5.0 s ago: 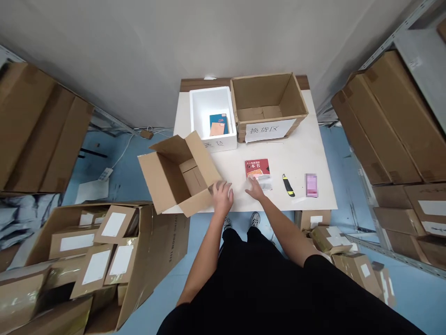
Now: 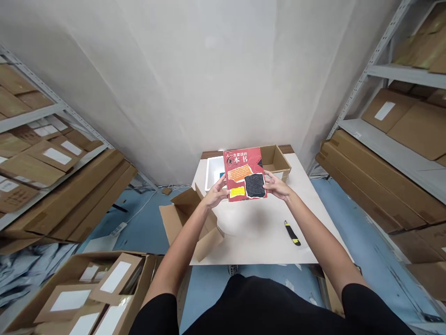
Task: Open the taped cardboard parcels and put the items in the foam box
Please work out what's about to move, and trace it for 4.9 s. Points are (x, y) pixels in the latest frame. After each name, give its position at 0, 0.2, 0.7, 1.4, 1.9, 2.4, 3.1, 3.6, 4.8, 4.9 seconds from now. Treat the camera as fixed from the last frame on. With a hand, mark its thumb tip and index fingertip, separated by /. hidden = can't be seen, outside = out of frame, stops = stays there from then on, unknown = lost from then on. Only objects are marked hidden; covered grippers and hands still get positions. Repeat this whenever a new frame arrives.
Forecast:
red book: (245, 174) (240, 171) (224, 163) (223, 177) stops
open cardboard box: (188, 221) (188, 221) (188, 221) (188, 221) (188, 221) (188, 221) (190, 220) (234, 232) hidden hidden
clear plastic wrap: hidden hidden hidden (248, 209) (248, 209) (247, 215) (193, 238) (237, 254) hidden hidden
left hand: (229, 191)/(226, 171) (219, 185)/(219, 168) (206, 170)/(204, 160) (245, 213)/(245, 204) (245, 231)/(240, 222) (238, 236)/(242, 226) (203, 253)/(204, 247) (230, 274)/(235, 275) outside outside
right hand: (263, 187)/(259, 172) (251, 181)/(248, 166) (228, 165)/(230, 156) (250, 208)/(249, 204) (260, 228)/(260, 220) (252, 211)/(255, 211) (201, 234)/(197, 228) (252, 265)/(250, 266) outside outside

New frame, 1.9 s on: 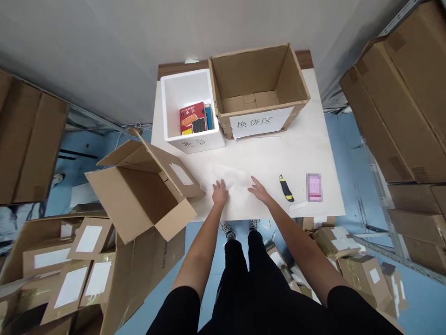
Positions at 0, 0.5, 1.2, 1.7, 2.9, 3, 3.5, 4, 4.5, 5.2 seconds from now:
open cardboard box: (146, 188) (146, 188) (146, 193) (211, 208) hidden hidden hidden hidden hidden hidden
clear plastic wrap: (236, 181) (229, 186) (155, 215) (216, 233) hidden hidden hidden hidden hidden hidden
left hand: (230, 190)/(223, 180) (217, 211)/(222, 198) (175, 226)/(175, 220) (209, 248)/(215, 248) outside outside (300, 274)/(317, 263) (94, 293)/(75, 280) outside outside
right hand: (247, 189)/(248, 177) (237, 178)/(241, 177) (167, 209)/(161, 201) (235, 237)/(233, 238) outside outside (345, 280)/(360, 265) (121, 263)/(99, 251) outside outside

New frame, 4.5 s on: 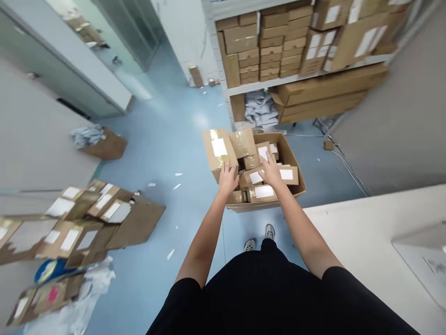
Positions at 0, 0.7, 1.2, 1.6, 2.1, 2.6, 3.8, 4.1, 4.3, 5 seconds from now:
taped cardboard parcel with white label: (220, 152) (218, 154) (205, 136) (266, 116) (416, 248) (395, 273) outside outside outside outside
left hand: (237, 176)/(236, 163) (216, 175)/(212, 162) (202, 166)/(196, 151) (246, 165)/(247, 143) (374, 269)/(397, 251) (375, 291)/(383, 274) outside outside outside outside
right hand: (259, 170)/(258, 156) (229, 172)/(227, 156) (216, 162)/(213, 145) (270, 168)/(278, 146) (407, 297)/(439, 287) (382, 314)/(399, 305) outside outside outside outside

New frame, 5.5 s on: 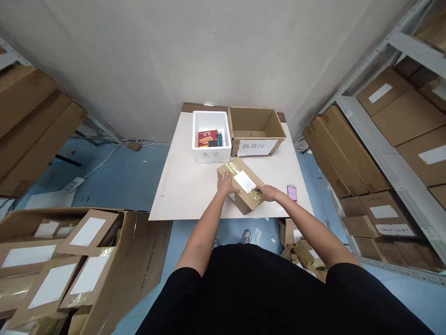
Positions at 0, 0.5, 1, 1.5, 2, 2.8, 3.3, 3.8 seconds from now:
black and yellow utility knife: (259, 190) (281, 189) (273, 170) (270, 170) (273, 178) (278, 192) (285, 192) hidden
left hand: (242, 193)/(231, 171) (243, 190)/(231, 172) (249, 193)/(235, 183) (248, 196)/(240, 183) (244, 194)/(239, 179) (243, 194)/(239, 180) (244, 188)/(240, 177) (245, 183)/(229, 173)
right hand: (262, 197)/(254, 190) (277, 194)/(280, 184) (262, 177)/(273, 167) (262, 177)/(271, 168) unknown

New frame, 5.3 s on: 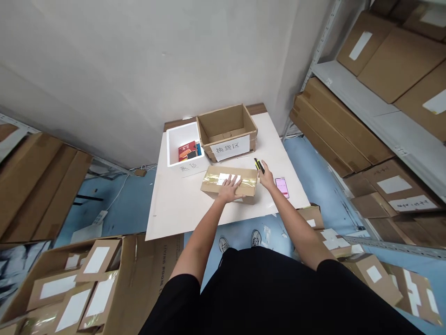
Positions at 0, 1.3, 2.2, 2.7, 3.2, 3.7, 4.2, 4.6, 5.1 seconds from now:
taped cardboard parcel with white label: (229, 182) (234, 183) (235, 186) (207, 193) (214, 195) (183, 199) (194, 199) stops
black and yellow utility knife: (259, 167) (272, 188) (257, 178) (212, 189) (233, 196) (188, 204) (186, 181) (184, 181) (191, 188)
left hand: (247, 195)/(242, 179) (244, 181)/(238, 171) (231, 196)/(222, 185) (192, 202)/(192, 199) unknown
right hand: (258, 170)/(261, 162) (266, 189)/(273, 183) (254, 174)/(252, 178) (210, 183)/(211, 186) (230, 188)/(231, 193) (184, 201)/(186, 202) (184, 185)/(187, 177) (182, 186)/(184, 177) unknown

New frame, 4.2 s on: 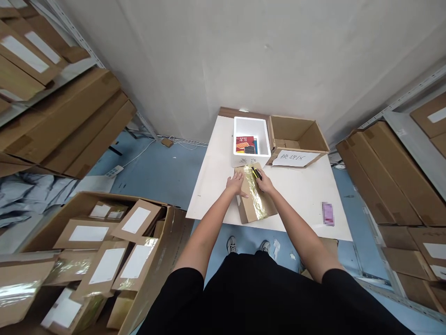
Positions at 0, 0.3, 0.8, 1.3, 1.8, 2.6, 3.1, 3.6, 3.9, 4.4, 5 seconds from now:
taped cardboard parcel with white label: (254, 193) (254, 192) (253, 193) (259, 191) (267, 193) (289, 191) (288, 191) (286, 192) (288, 192) (293, 195) (294, 195)
black and yellow utility knife: (256, 174) (252, 172) (258, 181) (264, 191) (291, 215) (323, 207) (320, 203) (321, 211) (322, 217) (324, 201) (320, 182)
left hand: (249, 198)/(245, 174) (248, 195)/(244, 174) (246, 199)/(245, 175) (252, 200)/(248, 177) (262, 201)/(254, 179) (293, 203)/(290, 192) (290, 203)/(288, 193) (288, 205)/(287, 195) (289, 205)/(288, 194) (300, 204)/(295, 194) (288, 201)/(278, 192)

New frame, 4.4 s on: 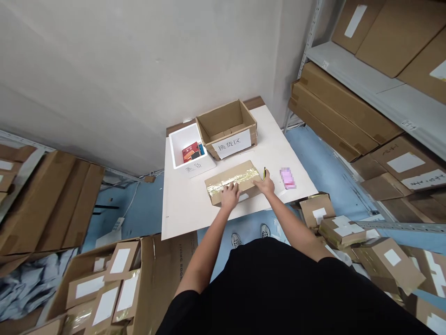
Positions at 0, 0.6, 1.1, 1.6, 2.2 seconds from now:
taped cardboard parcel with white label: (233, 182) (236, 182) (246, 178) (230, 183) (229, 185)
black and yellow utility knife: (265, 174) (257, 157) (262, 166) (255, 160) (259, 172)
left hand: (240, 188)/(237, 180) (230, 190)/(221, 186) (237, 198)/(245, 179) (249, 194)/(237, 180) (243, 192)/(235, 181)
right hand: (253, 181)/(266, 171) (246, 164)/(259, 155) (252, 176)/(263, 161) (247, 172)/(257, 157) (259, 174)/(257, 168)

